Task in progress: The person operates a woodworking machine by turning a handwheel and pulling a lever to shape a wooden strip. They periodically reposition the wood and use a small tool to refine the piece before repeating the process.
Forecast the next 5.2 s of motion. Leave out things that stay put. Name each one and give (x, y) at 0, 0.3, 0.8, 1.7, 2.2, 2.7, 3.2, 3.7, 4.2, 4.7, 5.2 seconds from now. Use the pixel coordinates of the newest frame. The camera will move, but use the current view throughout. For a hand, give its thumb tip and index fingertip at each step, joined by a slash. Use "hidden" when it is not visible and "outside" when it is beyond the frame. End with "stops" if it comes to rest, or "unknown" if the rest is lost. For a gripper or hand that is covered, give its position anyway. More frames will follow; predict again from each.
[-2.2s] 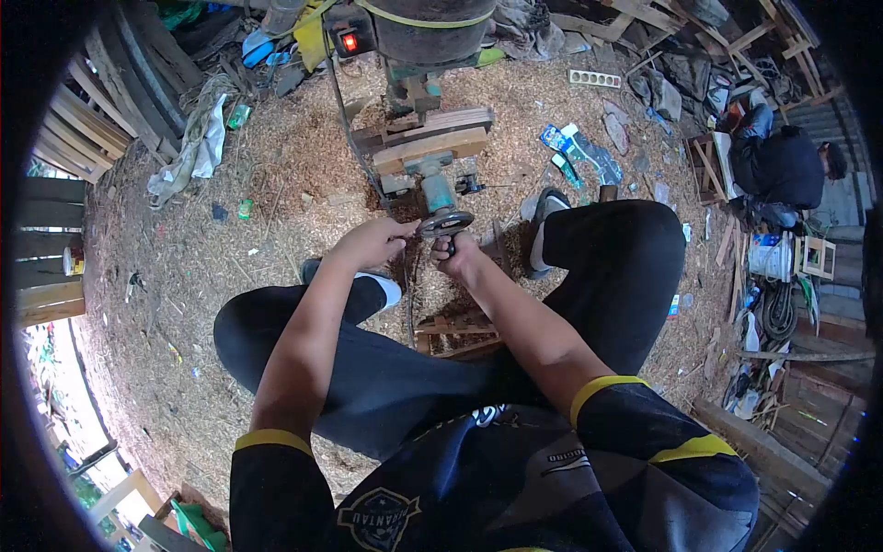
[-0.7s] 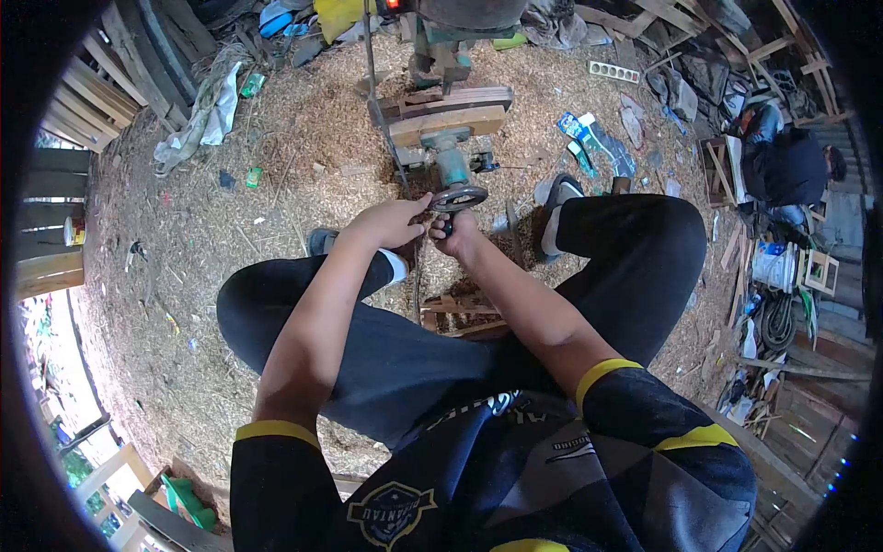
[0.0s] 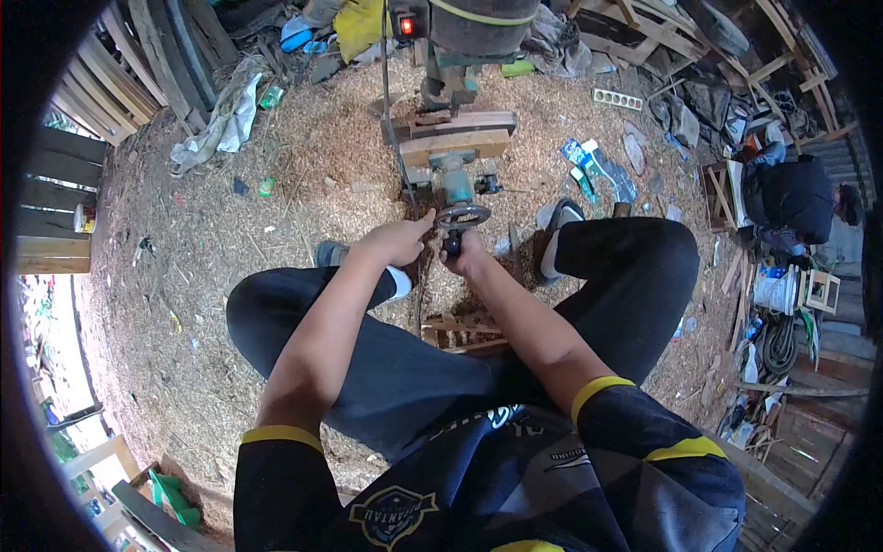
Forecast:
left hand: (419, 251)/(429, 210) (435, 252)/(435, 206) (480, 200)/(489, 143) (565, 84)/outside outside outside outside (533, 4)/outside outside outside outside
right hand: (457, 221)/(445, 226) (484, 231)/(481, 233) (578, 33)/(571, 39) unknown

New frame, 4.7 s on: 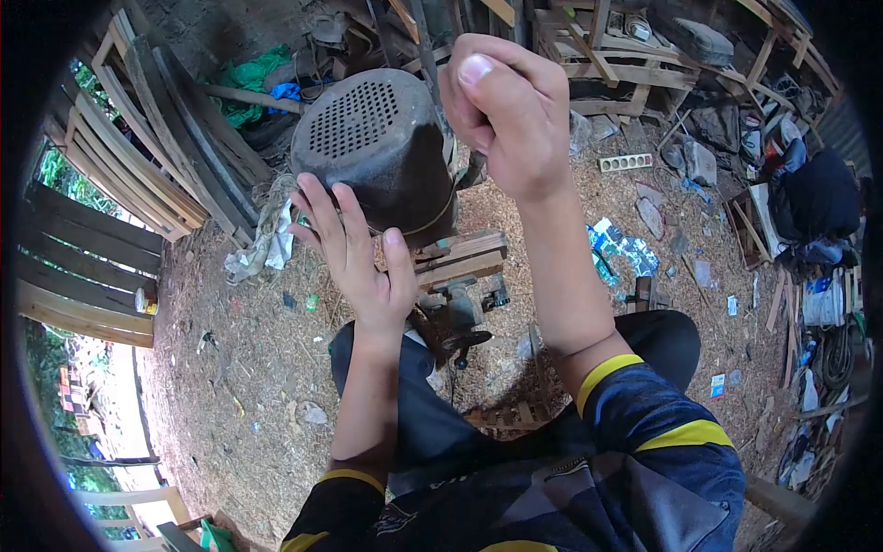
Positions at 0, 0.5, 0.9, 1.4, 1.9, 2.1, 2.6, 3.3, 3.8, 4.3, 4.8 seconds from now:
green machine lever with black grip: (476, 163) (485, 181) (490, 192) (473, 238) (408, 273) (383, 197) (422, 55) hidden hidden hidden hidden
left hand: (385, 230)/(337, 175) (379, 233)/(338, 169) (377, 246)/(345, 180) (367, 251)/(350, 183) (339, 256)/(316, 199) (343, 255)/(310, 196) (343, 243)/(304, 186) (278, 273)/(290, 241) (254, 285)/(269, 255) (238, 288)/(246, 248) (235, 293)/(250, 256)
right hand: (455, 69)/(438, 96) (462, 105)/(457, 118) (513, 292)/(523, 279) (524, 324)/(530, 319) (523, 280)/(497, 271) (511, 107)/(458, 96) (464, 84)/(455, 63) (467, 334)/(454, 339) (467, 332)/(458, 336) (458, 337)/(450, 341) (459, 334)/(451, 340)

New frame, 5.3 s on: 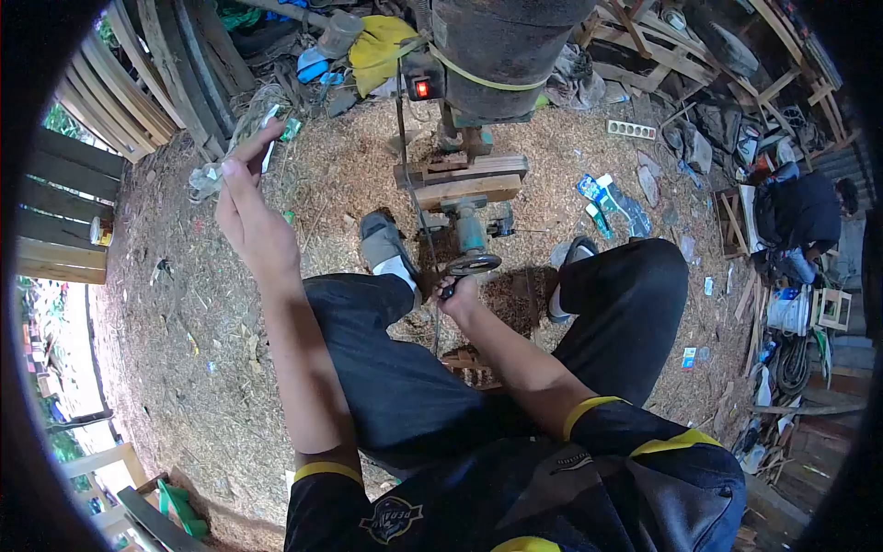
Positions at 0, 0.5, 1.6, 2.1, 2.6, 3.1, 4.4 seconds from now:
left hand: (222, 161)/(272, 129) (222, 153)/(266, 122) (545, 162)/(521, 69) (599, 216)/(600, 212) (617, 225)/(622, 207) (560, 140)/(553, 58) (531, 108)/(518, 13)
right hand: (458, 267)/(451, 273) (468, 261)/(458, 270) (575, 140)/(564, 148) unknown

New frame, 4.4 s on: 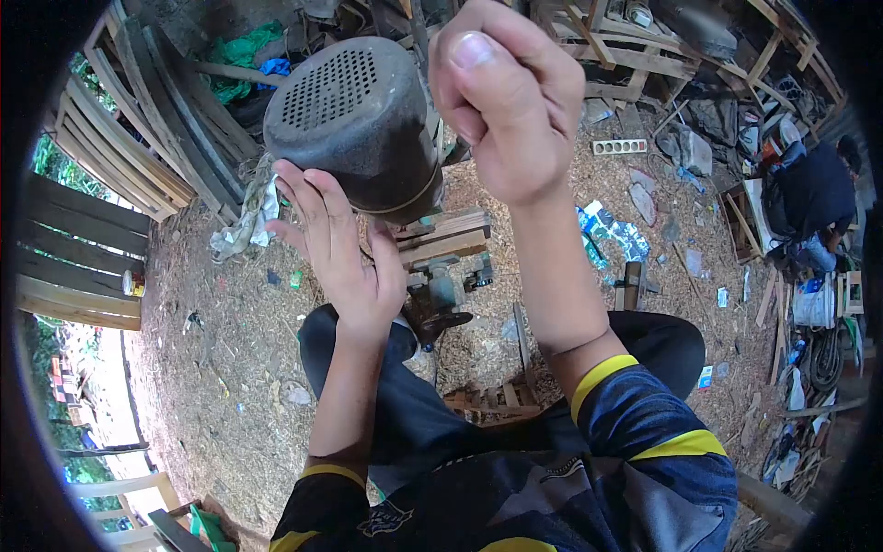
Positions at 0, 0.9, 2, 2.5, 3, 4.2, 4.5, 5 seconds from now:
green machine lever with black grip: hidden (426, 222) (453, 250) (455, 306) (440, 66) (414, 133) stops
left hand: (372, 222)/(315, 160) (339, 228)/(320, 157) (267, 285)/(304, 183) (299, 308)/(316, 201) (362, 306)/(331, 202) (432, 330)/(430, 340) (429, 328)/(428, 340) (419, 330)/(419, 341)
right hand: (441, 51)/(435, 83) (534, 238)/(507, 281) (472, 276)/(502, 286) (449, 240)/(458, 246) (466, 49)/(448, 51) (454, 212)/(442, 227) (450, 207)/(439, 217) (435, 207)/(431, 219)

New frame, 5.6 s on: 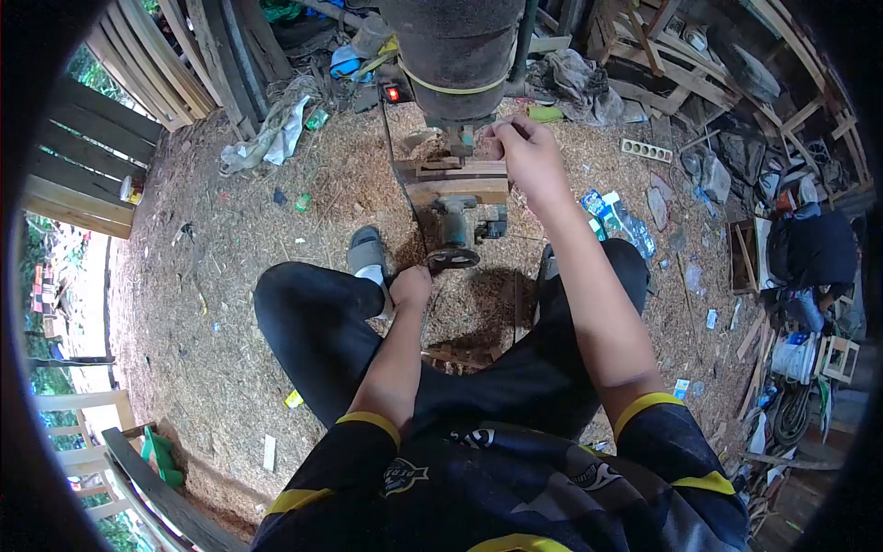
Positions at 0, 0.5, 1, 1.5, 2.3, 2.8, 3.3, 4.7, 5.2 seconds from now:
green machine lever with black grip: (526, 30) (526, 30) (526, 30) outside outside outside outside (573, 92) (554, 153)
left hand: (423, 266)/(420, 278) (430, 263)/(424, 258) (478, 191)/(486, 159) (464, 159)/(463, 122) (469, 31)/outside (465, 24)/outside (476, 23)/outside (475, 35)/(459, 1) (451, 65)/(449, 5)
right hand: (496, 124)/(486, 134) (526, 133)/(517, 144) (542, 98)/(533, 103) outside outside outside outside (586, 140)/(574, 147) (602, 145)/(577, 149)

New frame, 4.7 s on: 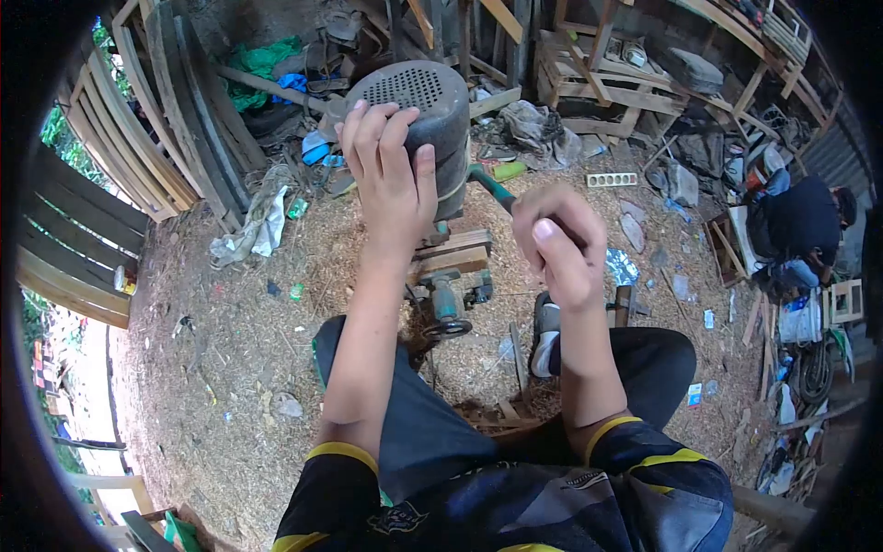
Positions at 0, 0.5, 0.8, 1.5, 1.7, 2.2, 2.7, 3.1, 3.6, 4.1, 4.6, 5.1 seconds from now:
green machine lever with black grip: (512, 204) (503, 260) (512, 173) (498, 131) (476, 140) (476, 140) (476, 140) (476, 140) (476, 140) (476, 140) (476, 140) outside
left hand: (428, 143)/(410, 113) (413, 174)/(402, 122) (407, 229)/(394, 176) (449, 264)/(450, 222) (429, 271)/(421, 252) (421, 347)/(407, 341) (423, 348)/(421, 347) (415, 362)/(412, 359) (415, 364)/(411, 360) (402, 331)/(397, 324) (413, 220)/(421, 196) (435, 105)/(429, 63)
right hand: (535, 227)/(527, 234) (550, 227)/(530, 233) (503, 66)/(505, 37) (496, 70)/(471, 60) (495, 125)/(480, 123) (449, 278)/(457, 278) (435, 310)/(448, 307) (434, 306)/(448, 303) (447, 298)/(462, 296) (462, 280)/(475, 281) (518, 161)/(501, 158) outside

